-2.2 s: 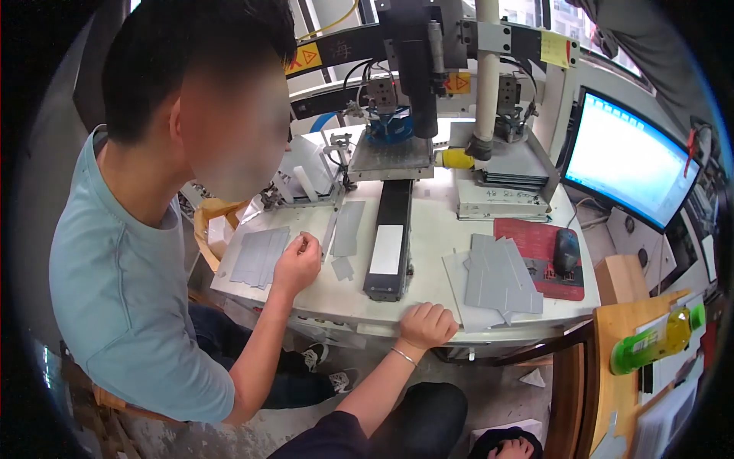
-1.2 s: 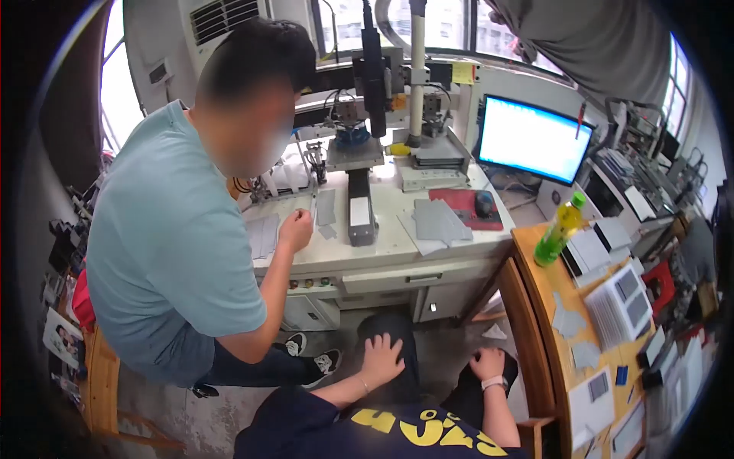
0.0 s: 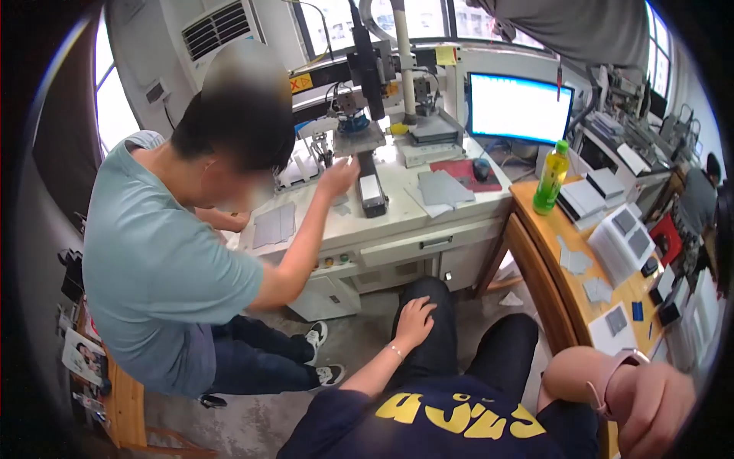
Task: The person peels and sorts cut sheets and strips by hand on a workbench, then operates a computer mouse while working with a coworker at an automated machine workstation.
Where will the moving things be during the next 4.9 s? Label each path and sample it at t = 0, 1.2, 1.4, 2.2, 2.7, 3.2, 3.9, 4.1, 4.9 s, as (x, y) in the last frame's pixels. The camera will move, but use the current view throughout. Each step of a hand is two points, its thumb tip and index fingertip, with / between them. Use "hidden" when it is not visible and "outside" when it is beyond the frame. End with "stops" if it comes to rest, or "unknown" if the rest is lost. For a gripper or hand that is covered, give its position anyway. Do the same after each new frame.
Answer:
left hand: (429, 317)/(433, 306) outside (375, 394)/(396, 391) (417, 336)/(437, 334) unknown

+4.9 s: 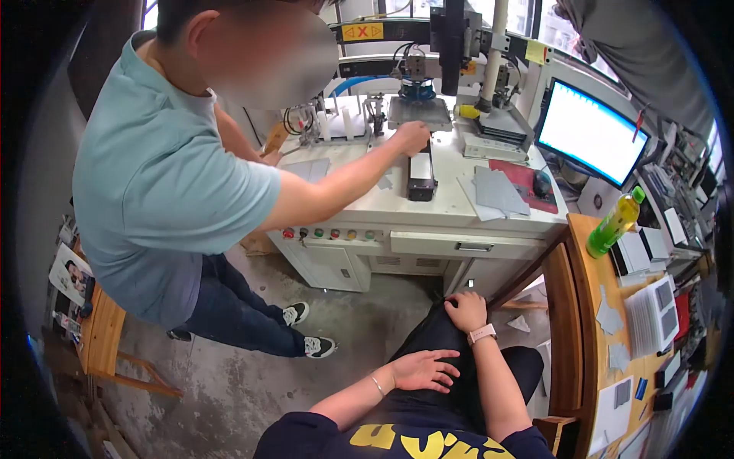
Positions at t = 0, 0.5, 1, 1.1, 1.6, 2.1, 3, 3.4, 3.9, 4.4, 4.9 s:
left hand: (437, 351)/(460, 355) (440, 346)/(465, 353) (426, 343)/(442, 342) (421, 340)/(433, 336) (433, 302)/(426, 283) (429, 286)/(412, 282) stops
right hand: (447, 304)/(450, 301) (447, 300)/(450, 299) (456, 298)/(461, 292) (472, 302)/(481, 292) (485, 332)/(506, 321) (487, 312)/(506, 308) stops

